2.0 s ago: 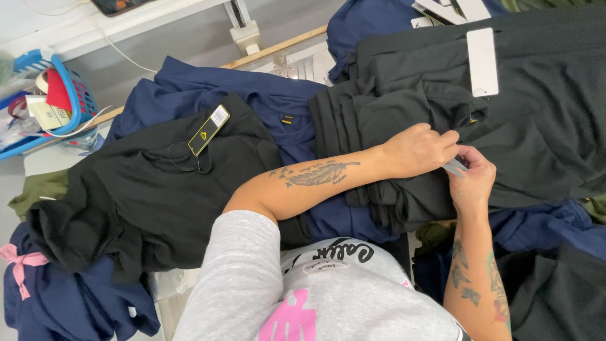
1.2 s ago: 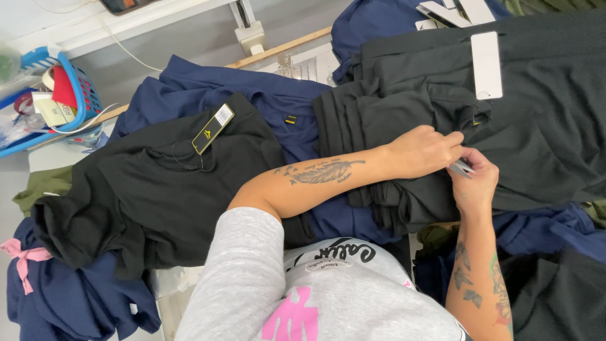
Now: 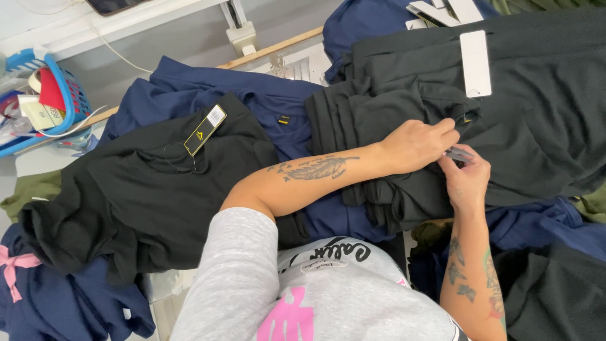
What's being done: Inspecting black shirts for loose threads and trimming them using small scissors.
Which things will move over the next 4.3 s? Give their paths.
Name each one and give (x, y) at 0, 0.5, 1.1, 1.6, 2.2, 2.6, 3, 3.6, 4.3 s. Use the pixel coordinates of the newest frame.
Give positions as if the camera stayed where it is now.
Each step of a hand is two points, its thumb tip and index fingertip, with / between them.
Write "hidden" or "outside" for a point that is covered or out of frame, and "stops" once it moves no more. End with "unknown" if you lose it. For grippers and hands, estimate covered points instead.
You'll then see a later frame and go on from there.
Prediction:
small thread scissors: (458, 154) (455, 159) (431, 142) (436, 149) (439, 150) stops
black T-shirt: (489, 123) (487, 123) (488, 128) (486, 133) stops
left hand: (442, 148)/(443, 143) (441, 149)/(445, 143) (425, 144)/(440, 134) (429, 147)/(444, 141) (432, 148)/(442, 145) stops

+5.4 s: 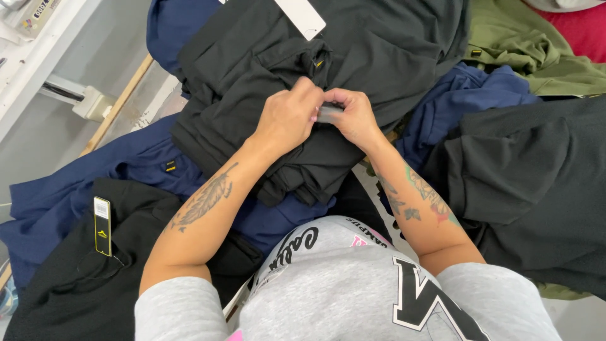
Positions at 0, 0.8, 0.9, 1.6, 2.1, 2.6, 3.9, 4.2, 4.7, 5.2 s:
small thread scissors: (327, 114) (309, 125) (312, 125) (312, 128) (323, 124) (314, 124) (338, 115) (337, 117) (314, 101) (335, 171)
left hand: (316, 104)/(318, 102) (320, 122)/(323, 116) (323, 123)/(325, 116) (323, 124)/(326, 122) (323, 122)/(328, 120) (325, 121)/(328, 119) (335, 126)/(332, 110) (334, 127)/(332, 112) (319, 112)/(315, 95) (317, 167)/(322, 165)
right hand: (316, 113)/(312, 100) (339, 109)/(347, 95) (340, 110)/(351, 96) (346, 110)/(367, 99) (342, 113)/(368, 102) (346, 108)/(370, 101) (356, 103)/(367, 95) (354, 105)/(367, 97) (357, 104)/(370, 95) (415, 81)/(431, 87)

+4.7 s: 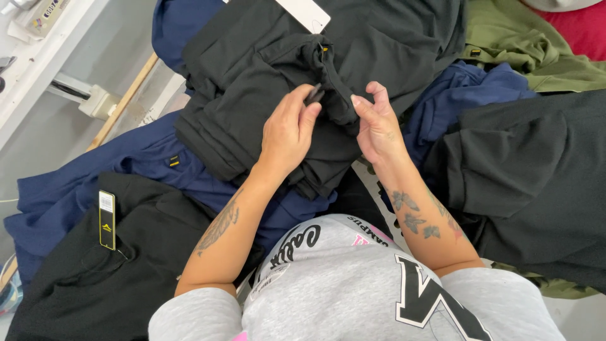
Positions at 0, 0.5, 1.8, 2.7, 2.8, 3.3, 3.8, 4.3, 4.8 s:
small thread scissors: (313, 94) (334, 164) (514, 246) (335, 93) (319, 80) (254, 23) (235, 23) (226, 24) (336, 165)
black T-shirt: (341, 66) (338, 70) outside (565, 185) stops
left hand: (318, 104)/(314, 89) (317, 161)/(322, 159) (497, 235)/(536, 232) (256, 21)/(261, 19) (252, 24)/(255, 19) (256, 36)/(259, 23) (255, 27)/(256, 19) (242, 13)/(250, 20) (338, 182)/(342, 141)
right hand: (356, 99)/(369, 90) (413, 77)/(430, 82) unknown

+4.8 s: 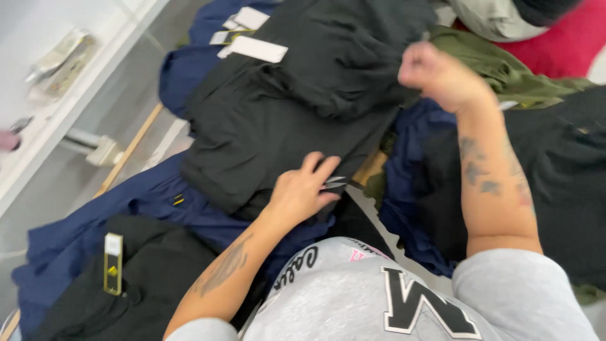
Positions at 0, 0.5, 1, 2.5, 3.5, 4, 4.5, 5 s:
small thread scissors: (332, 183) (278, 75) (593, 255) (252, 70) (248, 68) (278, 81) (311, 96) hidden
black T-shirt: (308, 99) (445, 86) outside (512, 182) stops
black T-shirt: hidden hidden (372, 106) (290, 113) (319, 109) (329, 113) (340, 114) (334, 117)
left hand: (336, 199)/(336, 160) (288, 88)/(293, 82) (586, 259)/(589, 242) (252, 80)/(249, 80) (254, 72)/(248, 69) (312, 83)/(313, 85) (324, 97)/(323, 87) (309, 83)/(298, 73)

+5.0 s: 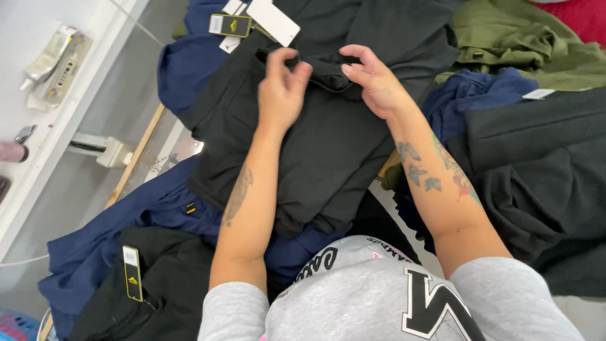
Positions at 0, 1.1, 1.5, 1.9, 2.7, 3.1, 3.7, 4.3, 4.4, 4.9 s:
left hand: (306, 67)/(294, 55) (323, 83)/(326, 65) (327, 101)/(338, 96) (327, 101)/(339, 95) (325, 100)/(339, 88) (323, 99)/(337, 90) (323, 92)/(335, 82) stops
right hand: (344, 67)/(340, 54) (343, 71)/(343, 53) (342, 76)/(343, 53) (339, 78)/(342, 53) (335, 73)/(343, 83) (334, 74)/(348, 84) (333, 63)/(346, 79) (330, 65)/(357, 78) (330, 65)/(353, 79) (329, 66)/(342, 79)

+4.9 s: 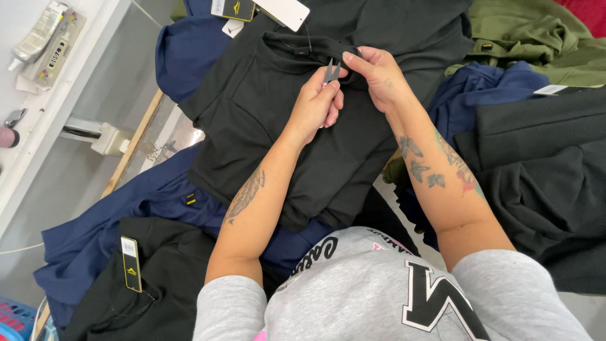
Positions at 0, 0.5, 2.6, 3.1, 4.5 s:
small thread scissors: (331, 73) (317, 90) hidden hidden (264, 50)
black T-shirt: (347, 105) (570, 182) stops
black T-shirt: hidden hidden (336, 93) (320, 98) (331, 107)
left hand: (334, 83)/(348, 74) (320, 99)/(326, 85) (240, 40)/(245, 41) (255, 46)/(251, 40) (266, 59)/(268, 43)
right hand: (343, 54)/(356, 69) (382, 38)/(388, 17) unknown

